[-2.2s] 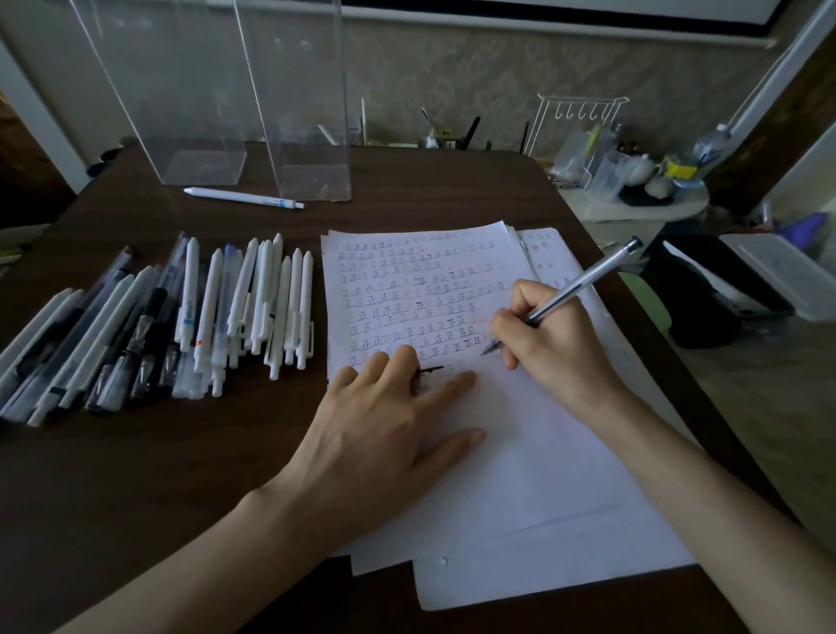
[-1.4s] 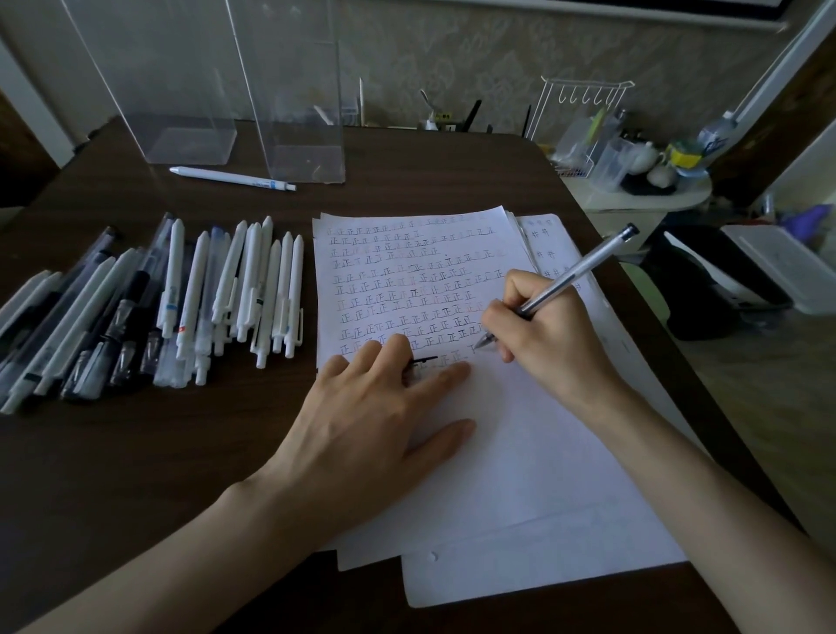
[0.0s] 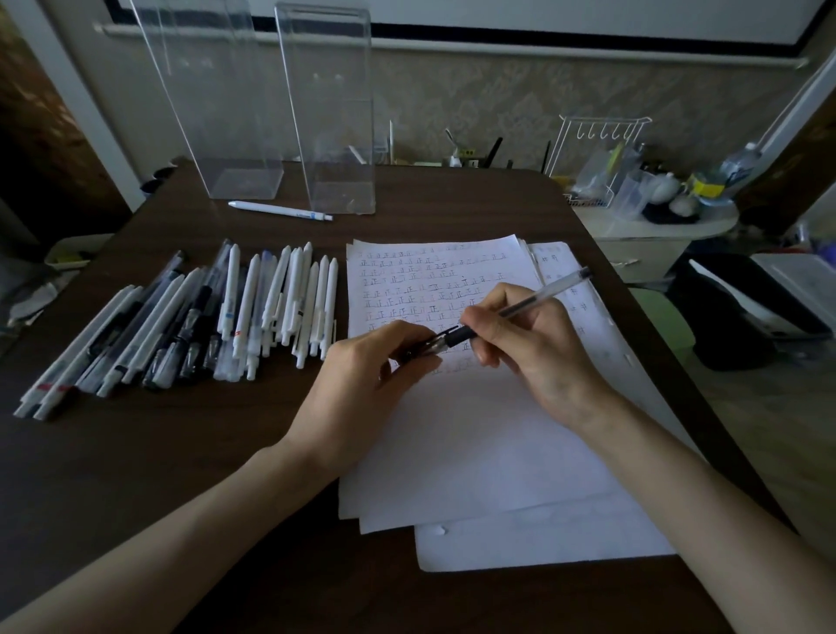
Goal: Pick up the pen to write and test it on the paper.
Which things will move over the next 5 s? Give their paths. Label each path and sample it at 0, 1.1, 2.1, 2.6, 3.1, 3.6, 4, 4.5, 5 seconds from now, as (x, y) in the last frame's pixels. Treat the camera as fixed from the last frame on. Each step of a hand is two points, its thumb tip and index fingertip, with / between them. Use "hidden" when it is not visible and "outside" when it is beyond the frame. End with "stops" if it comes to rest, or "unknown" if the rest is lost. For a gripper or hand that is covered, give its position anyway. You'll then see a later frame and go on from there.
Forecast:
white pen with blue label: (280, 210) (277, 207) (536, 217) (546, 270) (561, 259) (585, 308) (561, 303) stops
left hand: (437, 357)/(440, 337) (256, 294)/(237, 255) (345, 326)/(343, 309) (494, 423)/(490, 424) (489, 429)/(505, 402) (488, 426)/(503, 394) stops
right hand: (460, 312)/(476, 331) (326, 211)/(319, 203) (560, 192)/(543, 176) (510, 266)/(517, 284) (569, 213)/(519, 262) (490, 315)/(526, 326) (491, 324)/(526, 334) (498, 322)/(529, 330) (495, 328)/(527, 334)

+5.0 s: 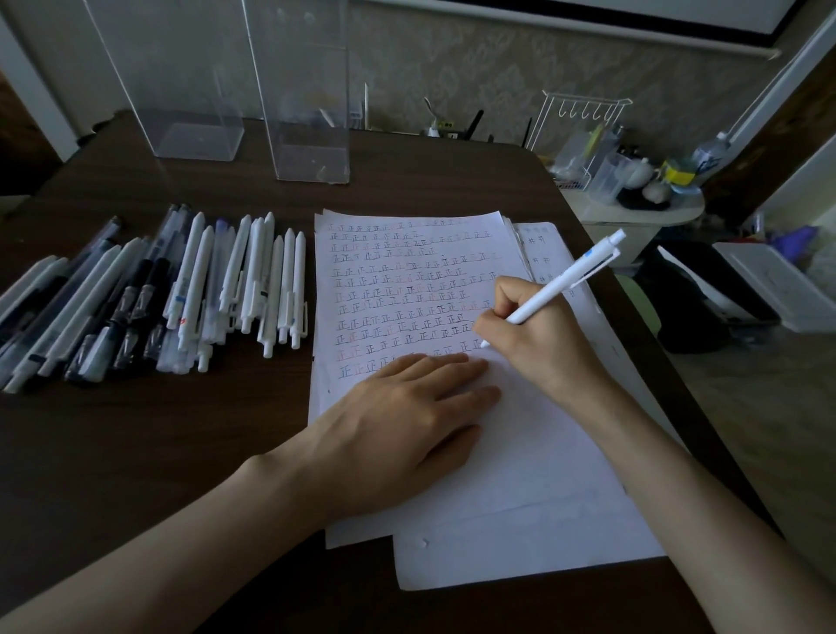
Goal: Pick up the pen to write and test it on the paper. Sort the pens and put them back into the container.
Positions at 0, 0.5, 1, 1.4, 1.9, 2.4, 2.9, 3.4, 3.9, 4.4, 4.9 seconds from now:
white pen with blue label: (554, 288) (492, 336) (458, 333) hidden hidden hidden hidden hidden hidden hidden hidden
stack of written paper: (494, 382) (494, 382) (494, 382) (494, 382) (461, 367) (454, 373) (500, 291) (473, 236) (484, 233) stops
clear lidded container: (172, 65) (172, 65) (172, 65) (172, 65) (172, 65) (172, 65) (172, 65) (172, 65) (172, 65) (160, 38) (273, 37)
clear lidded container: (302, 78) (302, 78) (302, 78) (302, 78) (302, 78) (302, 78) (302, 78) (302, 78) (302, 78) (309, 59) (501, 77)
left hand: (474, 423)/(488, 387) (481, 406)/(466, 335) (476, 410)/(476, 349) (273, 295)/(272, 269) (432, 363)/(412, 307) (438, 380)/(425, 309) (451, 313)/(444, 266) (429, 231)/(419, 198) (197, 86)/(51, 25) (219, 82)/(88, 15) (350, 122)/(205, 29)
right hand: (479, 315)/(515, 323) (475, 301)/(466, 275) (460, 297)/(440, 263) (430, 335)/(415, 281) (580, 312)/(601, 311) (523, 301)/(542, 267) (585, 253)/(592, 201) (511, 197)/(535, 154) (267, 82)/(360, 28) (269, 78)/(352, 31) (462, 121)/(549, 40)

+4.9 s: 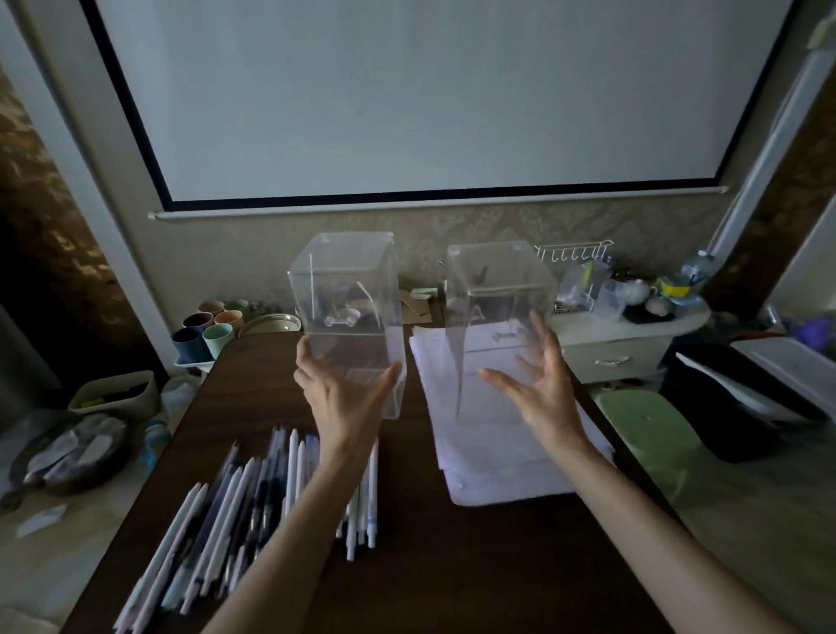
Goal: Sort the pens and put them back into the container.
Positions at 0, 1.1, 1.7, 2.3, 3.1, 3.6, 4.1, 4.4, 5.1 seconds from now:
clear lidded container: (350, 324) (426, 394) (426, 394) (426, 394) (426, 386) (430, 384) (430, 398) stops
clear lidded container: (499, 333) (554, 393) (549, 389) stops
bunch of white pens: (363, 503) (363, 503) (363, 503) (363, 503) (363, 503) (363, 503) (363, 503) (350, 467) (383, 543)
bunch of mostly white pens: (199, 536) (199, 536) (199, 536) (199, 536) (199, 536) (199, 536) (199, 536) (199, 536) (213, 565)
left hand: (402, 372)/(313, 333) (585, 492)/(534, 417) (567, 431)/(498, 361) (530, 508)/(494, 451) (454, 431)/(404, 369) (443, 438)/(396, 365) (252, 479)/(234, 445) (246, 512)/(216, 459) (285, 600)/(275, 527)
right hand: (478, 374)/(526, 308) (590, 398)/(601, 349) (606, 293)/(615, 254) (586, 352)/(590, 313) (443, 405)/(475, 332) (446, 284)/(479, 218) (383, 530)/(372, 512) (310, 514)/(330, 459) outside/(370, 581)

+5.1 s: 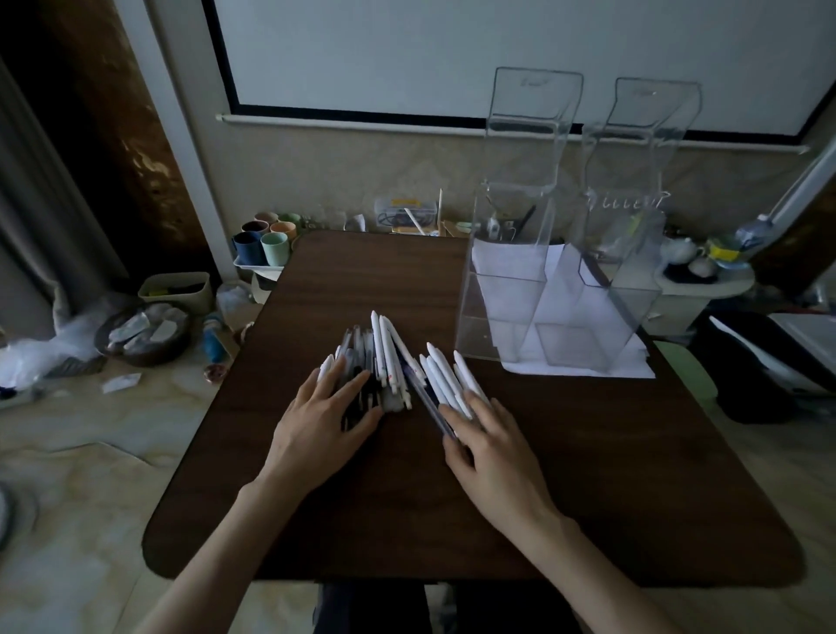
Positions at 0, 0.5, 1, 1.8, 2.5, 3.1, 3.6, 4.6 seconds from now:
bunch of white pens: (451, 383) (466, 402) (506, 388) (494, 252) (496, 293) stops
pair of white pens: hidden hidden (468, 408) (468, 408) (456, 399) (561, 222) hidden hidden
bunch of mostly white pens: (327, 370) (307, 395) hidden hidden hidden (318, 408) (315, 411) (316, 402)
translucent pen with blue end: (425, 396) (451, 412) stops
left hand: (378, 404)/(368, 358) (381, 392)/(360, 350) (384, 383)/(368, 349) (396, 366)/(387, 335) (394, 367)/(380, 334) (353, 347)/(321, 333) (361, 357)/(319, 340) (345, 384)/(280, 366)
right hand: (444, 438)/(440, 406) (439, 394)/(475, 374) (483, 371)/(483, 369) (481, 224)/(495, 194) (435, 401)/(470, 372) (543, 199)/(535, 212) (497, 221)/(502, 208) (373, 372)/(377, 355)

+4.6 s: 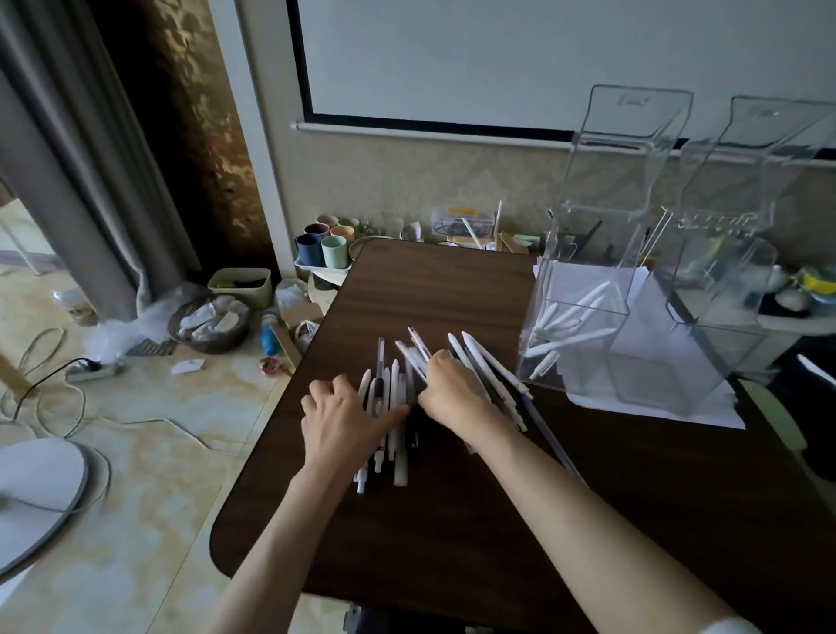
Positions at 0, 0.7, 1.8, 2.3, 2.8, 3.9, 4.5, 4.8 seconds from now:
bunch of clear black pens: (421, 373) (626, 304) (710, 340) stops
bunch of mostly white pens: (376, 418) (442, 398) (418, 378) (454, 390) (500, 370) (584, 359) (572, 352) (588, 318)
clear pen with black grip: hidden hidden hidden (489, 332) outside hidden hidden hidden
clear pen with black grip: hidden hidden (438, 312) (454, 328) (502, 300) (775, 277) hidden hidden
clear pen with black end: hidden hidden hidden hidden hidden hidden (562, 325) (557, 302)
left hand: (404, 401)/(341, 375) (489, 396)/(414, 380) (444, 369)/(436, 373) (494, 376)/(487, 392) (540, 343)/(524, 365) (625, 321)/(630, 339) (605, 315)/(616, 346) (600, 284)/(626, 312)
right hand: (431, 390)/(435, 372) (580, 293)/(585, 304) (612, 331)/(603, 330) (493, 298)/(491, 319) outside (802, 232)/(789, 266) (590, 284)/(592, 314) (605, 256)/(593, 278)

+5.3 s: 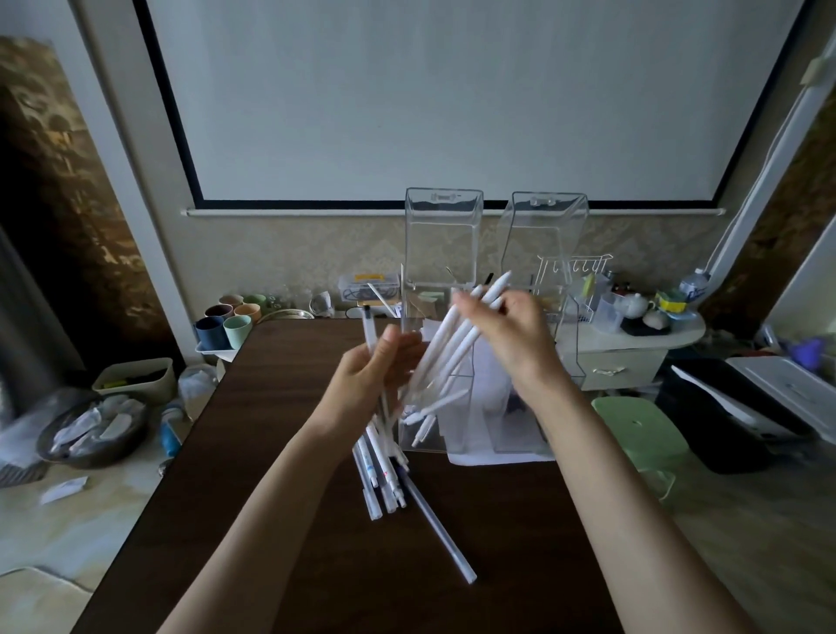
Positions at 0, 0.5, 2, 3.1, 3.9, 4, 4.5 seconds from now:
bunch of mostly white pens: (455, 342) (433, 377) hidden hidden hidden hidden hidden
clear pen with black end: (376, 366) (351, 357) hidden hidden hidden hidden hidden
translucent pen with blue end: (438, 526) (438, 526) (442, 532) (592, 310) (516, 392) stops
bunch of white and clear pens: (380, 468) (380, 468) (372, 459) (358, 481) (313, 479) stops
white retractable pen: hidden hidden hidden hidden (349, 415) (357, 417) (409, 380)
left hand: (393, 330)/(426, 342) (332, 310)/(360, 307) (360, 434)/(338, 432) (382, 449)/(317, 442) (346, 429)/(353, 450) (352, 434)/(359, 452) (360, 422)/(369, 448)
right hand: (448, 296)/(474, 335) (425, 303)/(456, 334) (399, 486)/(421, 473) (606, 297)/(597, 304) (416, 437)/(409, 444) (393, 429)/(387, 439) (412, 349)/(398, 367)

